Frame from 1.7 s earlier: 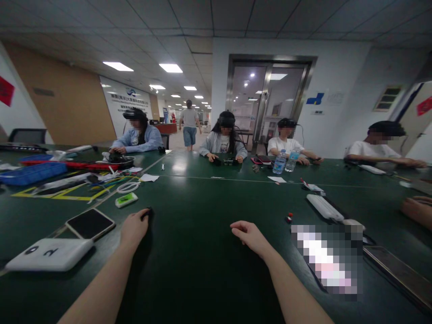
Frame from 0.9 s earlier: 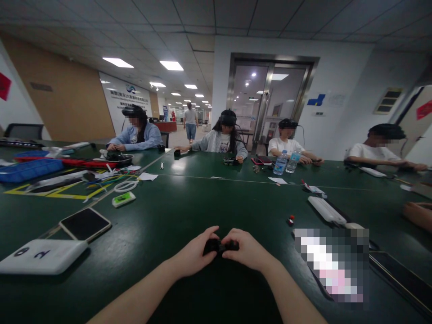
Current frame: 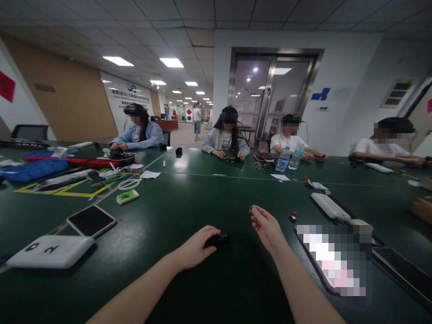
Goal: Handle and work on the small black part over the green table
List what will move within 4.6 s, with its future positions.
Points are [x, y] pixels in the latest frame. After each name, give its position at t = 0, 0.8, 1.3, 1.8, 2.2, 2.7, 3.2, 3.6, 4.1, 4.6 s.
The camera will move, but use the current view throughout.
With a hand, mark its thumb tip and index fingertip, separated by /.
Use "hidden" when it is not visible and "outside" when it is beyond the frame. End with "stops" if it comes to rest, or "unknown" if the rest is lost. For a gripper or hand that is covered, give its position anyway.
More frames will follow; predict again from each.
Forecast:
small black plastic part: [218, 240] [217, 241] [217, 240] [216, 240] [215, 239] [214, 240] [215, 242] [200, 221] [147, 209] [143, 211]
tiny dark insert piece: [252, 208] hidden hidden [232, 223] hidden hidden hidden hidden hidden hidden
left hand: [214, 249]/[223, 234] [213, 249]/[224, 235] [214, 250]/[223, 235] [213, 249]/[220, 231] [215, 249]/[221, 232] [215, 249]/[221, 234] [214, 248]/[223, 242] [194, 228]/[203, 222] [144, 211]/[146, 206] [140, 213]/[141, 208]
right hand: [252, 209]/[251, 207] [250, 210]/[249, 210] [245, 215]/[245, 216] [231, 228]/[231, 222] [224, 242]/[222, 237] [222, 248]/[220, 243] [222, 252]/[220, 244] [230, 236]/[229, 230] [232, 233]/[230, 227] [234, 232]/[232, 228]

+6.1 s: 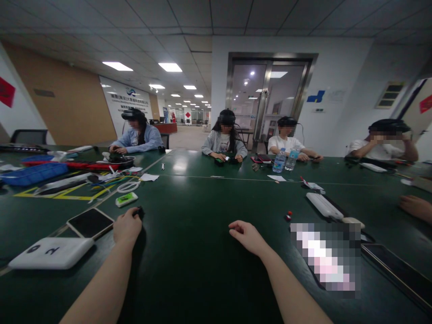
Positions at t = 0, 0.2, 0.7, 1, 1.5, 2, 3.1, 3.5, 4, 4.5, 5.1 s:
small black plastic part: [139, 213] [139, 213] [139, 212] [138, 213] [138, 213] [175, 215] [213, 237] [213, 237] [215, 236] [214, 236] [211, 237]
right hand: [231, 232]/[229, 228] [230, 232]/[228, 228] [231, 232]/[228, 228] [231, 232]/[228, 228] [231, 232]/[228, 228] [231, 232]/[228, 228] [243, 212]/[243, 210] [242, 212]/[241, 212] [241, 214]/[242, 213] [238, 217]/[238, 213] [220, 243]/[217, 237]

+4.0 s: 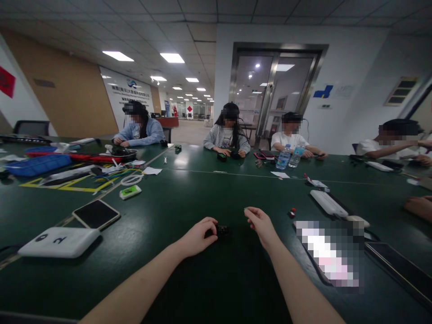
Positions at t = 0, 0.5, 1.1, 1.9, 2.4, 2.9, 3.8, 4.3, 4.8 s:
small black plastic part: [219, 230] [218, 231] [215, 231] [218, 235] [186, 210] [142, 206] stops
left hand: [215, 239]/[215, 238] [215, 239]/[216, 232] [216, 238]/[218, 228] [216, 239]/[224, 235] [180, 216]/[188, 210] [137, 208]/[140, 203] stops
right hand: [245, 210]/[245, 209] [242, 213]/[242, 208] [224, 237]/[221, 232] [223, 241]/[219, 233] [235, 225]/[233, 221] stops

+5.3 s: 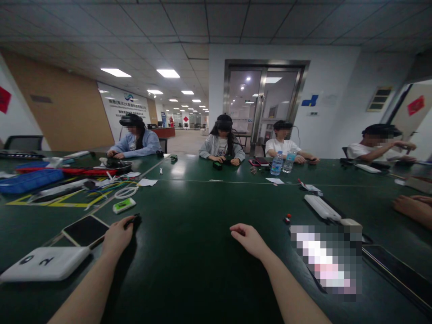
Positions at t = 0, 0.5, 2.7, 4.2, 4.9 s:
left hand: [131, 222]/[132, 217] [131, 222]/[132, 217] [131, 222]/[128, 219] [134, 223]/[127, 221] [144, 222]/[137, 220]

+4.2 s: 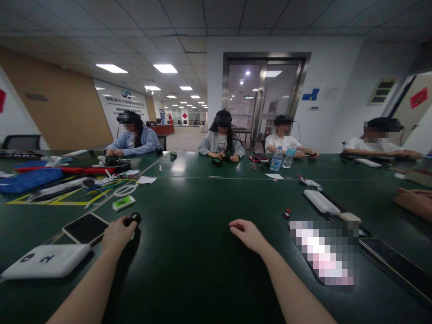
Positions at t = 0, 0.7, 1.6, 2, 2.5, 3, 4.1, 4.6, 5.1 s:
small black plastic part: [134, 219] [140, 218] [207, 244] [209, 242] [208, 243] [208, 242] stops
tiny dark insert piece: hidden hidden hidden [238, 212] [236, 214] hidden [231, 218] hidden hidden
left hand: [134, 220]/[127, 218] [144, 219]/[137, 217] [208, 253]/[215, 239] stops
right hand: [231, 229]/[228, 226] [232, 229]/[228, 225] [215, 252]/[212, 245] [237, 215]/[236, 214] [235, 217]/[235, 215] [238, 217]/[238, 216] [231, 223]/[230, 218] [214, 250]/[211, 245] [213, 251]/[210, 246]

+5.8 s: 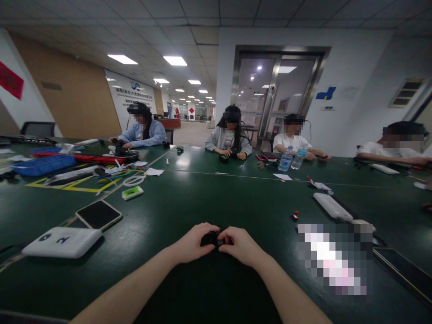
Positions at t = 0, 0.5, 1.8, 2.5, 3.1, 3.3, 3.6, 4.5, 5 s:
small black plastic part: [212, 239] [195, 215] [149, 208] [147, 208] [148, 208] [149, 207] [150, 208] [149, 208] [222, 235]
left hand: [214, 248]/[221, 235] [187, 221]/[195, 214] [146, 210]/[148, 204] [145, 209]/[140, 203] [144, 212]/[142, 204] [147, 210]/[142, 204] [151, 211]/[146, 206] [151, 210]/[144, 207] [215, 243]/[223, 228]
right hand: [221, 250]/[218, 243] [237, 227]/[234, 225] [236, 228]/[233, 227] [237, 228]/[233, 226] [236, 228]/[233, 226] [237, 229]/[233, 226] [237, 229]/[233, 226] [236, 228]/[233, 227] [228, 239]/[226, 232]

